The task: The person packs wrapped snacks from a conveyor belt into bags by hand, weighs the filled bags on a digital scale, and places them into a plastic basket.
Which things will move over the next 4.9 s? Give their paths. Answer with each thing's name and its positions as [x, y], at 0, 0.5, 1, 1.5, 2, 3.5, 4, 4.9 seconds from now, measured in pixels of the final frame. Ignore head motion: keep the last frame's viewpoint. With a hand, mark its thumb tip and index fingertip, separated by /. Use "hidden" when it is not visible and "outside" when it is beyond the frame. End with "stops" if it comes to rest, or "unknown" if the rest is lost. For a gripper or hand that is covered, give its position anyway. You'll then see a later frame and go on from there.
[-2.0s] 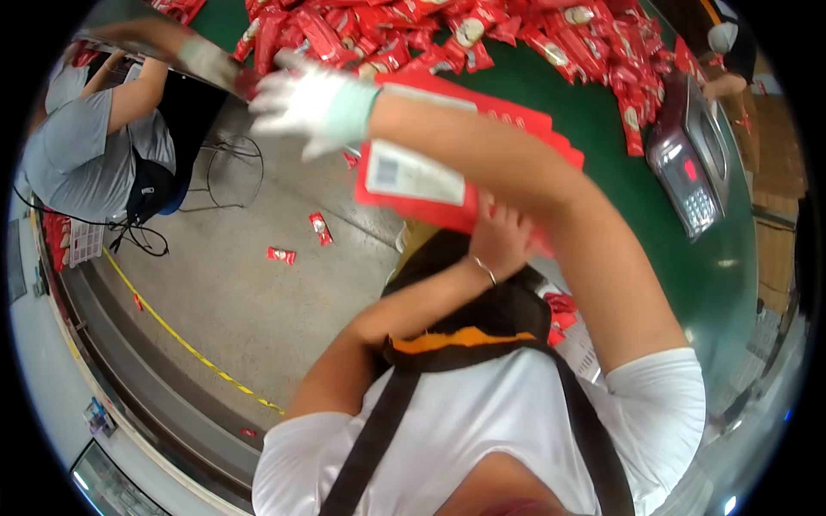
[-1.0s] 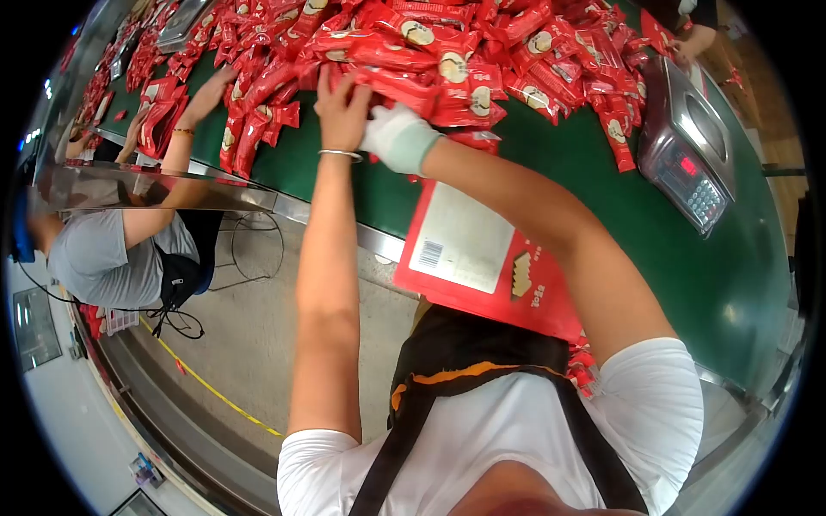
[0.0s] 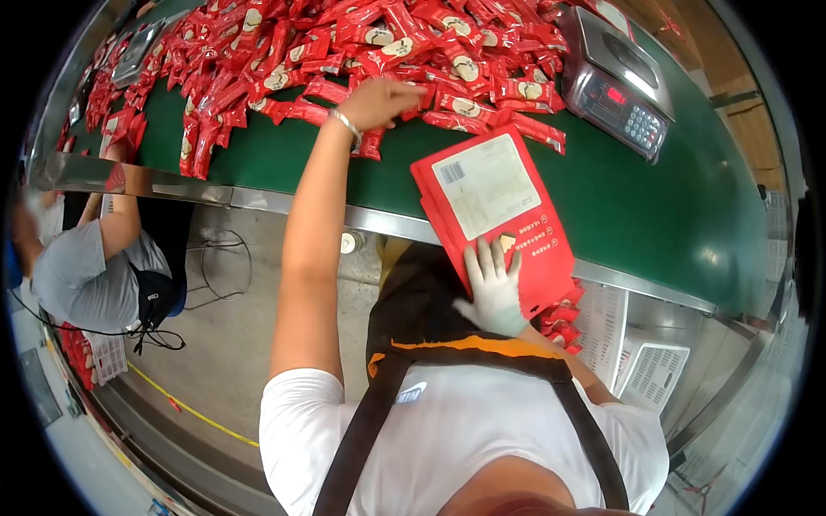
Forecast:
stack of red bags: [497, 219] [525, 231] [432, 196] [416, 195] [408, 194] [399, 202] stops
red bag with white label: hidden hidden hidden [412, 195] [401, 194] [406, 189] [408, 190] [432, 197]
handful of red wrapped snacks: hidden hidden hidden [406, 104] [390, 92] [535, 174] [526, 197] hidden
left hand: [420, 99]/[421, 92] [447, 139]/[453, 96] [434, 96]/[450, 91] [465, 228]/[471, 200] [465, 220]/[462, 201] [479, 192]/[460, 182] [468, 185]/[464, 186] [416, 143]/[412, 140]
right hand: [466, 296]/[473, 243] [567, 292]/[542, 276] [462, 250]/[441, 234] [488, 157]/[491, 136] [401, 90]/[388, 75] [542, 198]/[549, 164] [531, 223]/[538, 189] [455, 209]/[443, 197]

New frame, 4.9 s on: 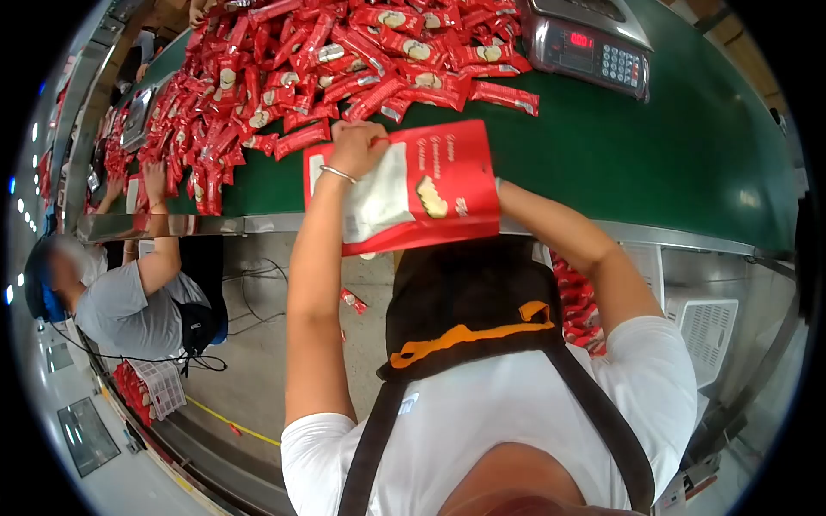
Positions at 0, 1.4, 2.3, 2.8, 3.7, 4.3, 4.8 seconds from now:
red bag with white label: [413, 187] [393, 188] [405, 190] stops
handful of red wrapped snacks: [377, 98] [352, 99] [496, 163] hidden hidden hidden hidden
handful of red wrapped snacks: hidden hidden [433, 90] [433, 90] [457, 94] [464, 94] hidden
left hand: [386, 141]/[382, 139] [378, 158]/[360, 135] [374, 155]/[355, 135] [399, 171]/[382, 140] [396, 166]/[380, 141] unknown
right hand: [438, 194]/[424, 185] [377, 99]/[344, 93] [482, 177]/[470, 151] [436, 202]/[422, 191] [474, 101]/[468, 77] [484, 114]/[473, 84] [437, 178]/[424, 167]

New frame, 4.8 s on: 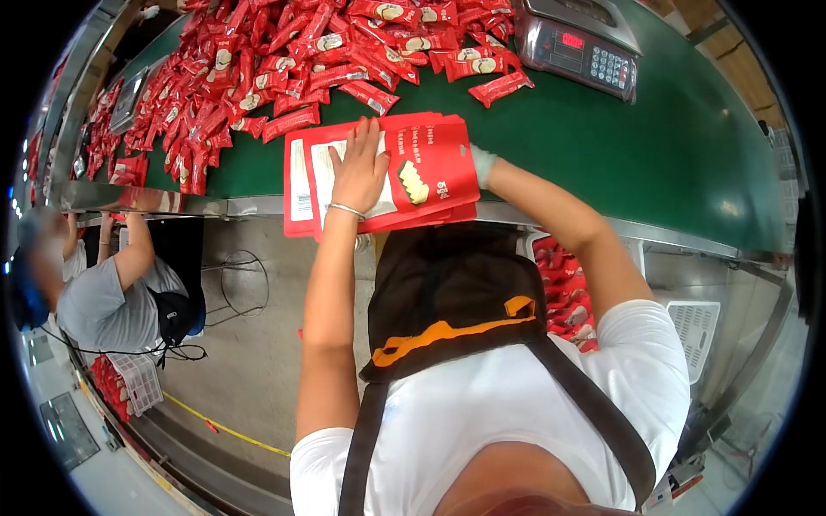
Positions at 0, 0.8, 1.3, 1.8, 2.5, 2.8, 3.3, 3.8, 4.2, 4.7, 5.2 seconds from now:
red bag with white label: [391, 170] [384, 169] [370, 172] [385, 167] [599, 11] [601, 28] [601, 28] [686, 84] [657, 331] [588, 366] [586, 345]
red wrapped snack: [501, 88] [463, 153] hidden hidden hidden hidden hidden hidden hidden hidden hidden
left hand: [385, 149]/[370, 118] [387, 149]/[370, 122] [401, 147]/[383, 113] [411, 108]/[405, 102] [491, 223]/[488, 171] [491, 224]/[488, 170] [491, 223]/[488, 172] [492, 222]/[491, 171] [485, 220]/[493, 172] [481, 216]/[491, 170] [418, 181]/[415, 154]
right hand: [424, 164]/[412, 154] [462, 148]/[460, 139] [395, 166]/[385, 155] [460, 119]/[462, 107] [613, 25]/[594, 25] [586, 92]/[573, 100] [590, 90]/[572, 95] [685, 81]/[685, 73] [675, 346]/[673, 341] [598, 379]/[600, 381] [605, 339]/[611, 341]

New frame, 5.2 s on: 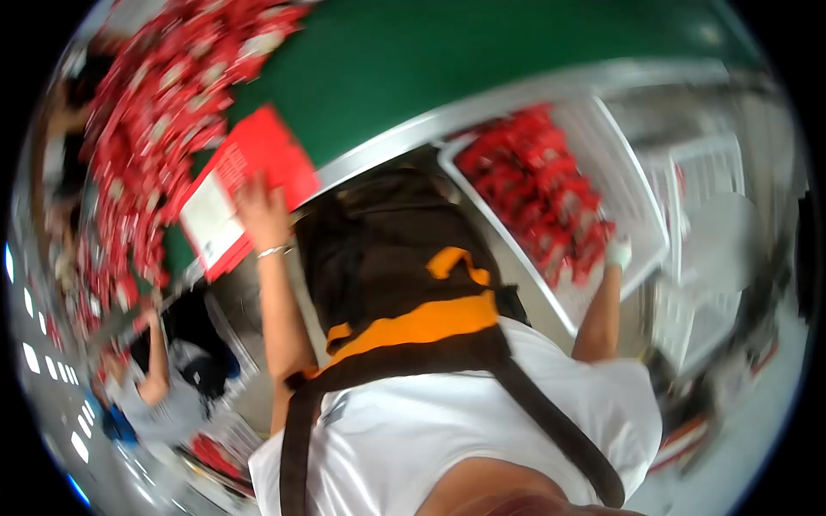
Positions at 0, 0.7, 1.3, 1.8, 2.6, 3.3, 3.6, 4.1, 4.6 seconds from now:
red bag with white label: [239, 193] [225, 207] [215, 212] [215, 213] [219, 211] [240, 199] stops
handful of red wrapped snacks: hidden hidden [208, 133] [191, 136] [259, 163] hidden hidden hidden hidden
left hand: [277, 184]/[260, 163] [271, 181]/[257, 176] [248, 185]/[234, 176] [248, 183]/[244, 183] [243, 175]/[253, 172] [217, 166]/[213, 163] [217, 170]/[214, 167] [227, 191]/[205, 174] [227, 189]/[209, 173]
right hand: [612, 228]/[621, 227] [192, 144]/[167, 121] [243, 122]/[209, 92] [203, 127]/[184, 132] [280, 160]/[248, 144] [259, 181]/[251, 178] [265, 190]/[257, 187] [280, 113]/[270, 108] [264, 49]/[230, 43]

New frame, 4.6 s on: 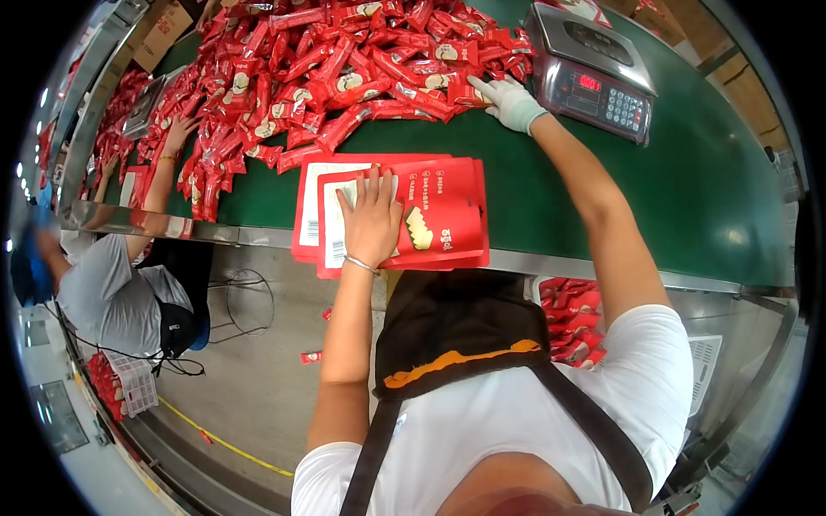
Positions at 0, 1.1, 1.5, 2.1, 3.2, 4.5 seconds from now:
handful of red wrapped snacks: [423, 102] [433, 116] [398, 108] [488, 206] hidden hidden
left hand: [397, 198]/[385, 168] [403, 202]/[391, 170] [403, 201]/[392, 170] [399, 199]/[391, 167] [402, 201]/[393, 170] [415, 205]/[396, 168]
right hand: [490, 109]/[472, 77] [447, 124]/[452, 105] [412, 112]/[383, 95] [499, 221]/[484, 190] [467, 187]/[459, 182] [433, 232]/[416, 210]

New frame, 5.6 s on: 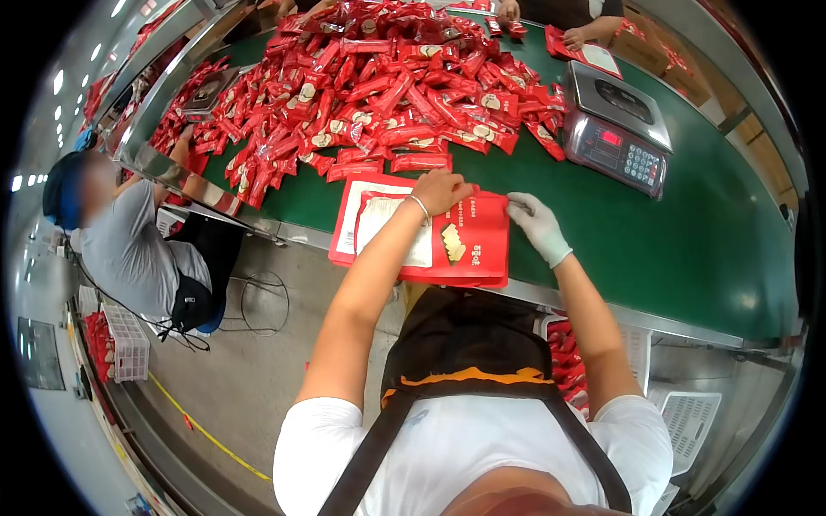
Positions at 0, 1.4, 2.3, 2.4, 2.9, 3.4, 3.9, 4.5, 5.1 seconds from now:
red bag with white label: [432, 233] [639, 117] [657, 329] [654, 348] [633, 421] [615, 335] hidden hidden hidden
handful of red wrapped snacks: hidden hidden hidden hidden hidden hidden hidden [400, 141] [513, 180]
left hand: [468, 195]/[460, 185] [493, 295]/[498, 245] unknown
right hand: [506, 208]/[507, 195] [618, 181]/[608, 182] unknown

